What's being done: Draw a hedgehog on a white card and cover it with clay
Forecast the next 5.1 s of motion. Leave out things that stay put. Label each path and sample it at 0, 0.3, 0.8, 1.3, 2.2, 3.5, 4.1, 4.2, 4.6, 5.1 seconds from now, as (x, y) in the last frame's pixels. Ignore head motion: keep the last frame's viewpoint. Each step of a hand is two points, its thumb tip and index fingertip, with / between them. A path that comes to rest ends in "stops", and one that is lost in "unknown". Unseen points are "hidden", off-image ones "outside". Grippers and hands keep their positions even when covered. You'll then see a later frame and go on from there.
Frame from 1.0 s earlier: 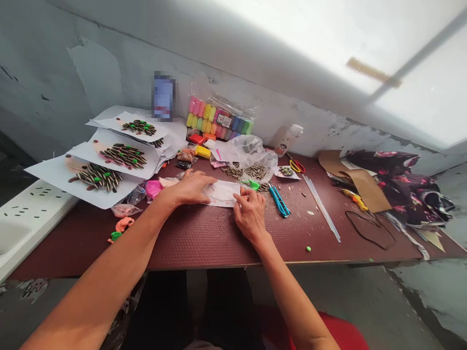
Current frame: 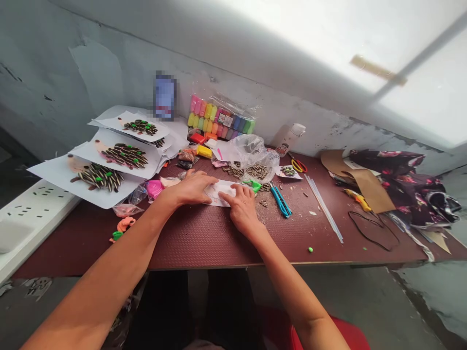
right hand: (229, 200)/(218, 194) (226, 199)/(216, 192) (227, 197)/(216, 191) (234, 203)/(221, 197) (238, 207)/(222, 201) (237, 205)/(222, 199) (237, 207)/(224, 199) (236, 207)/(223, 198) (232, 206)/(217, 198) (226, 204)/(212, 197)

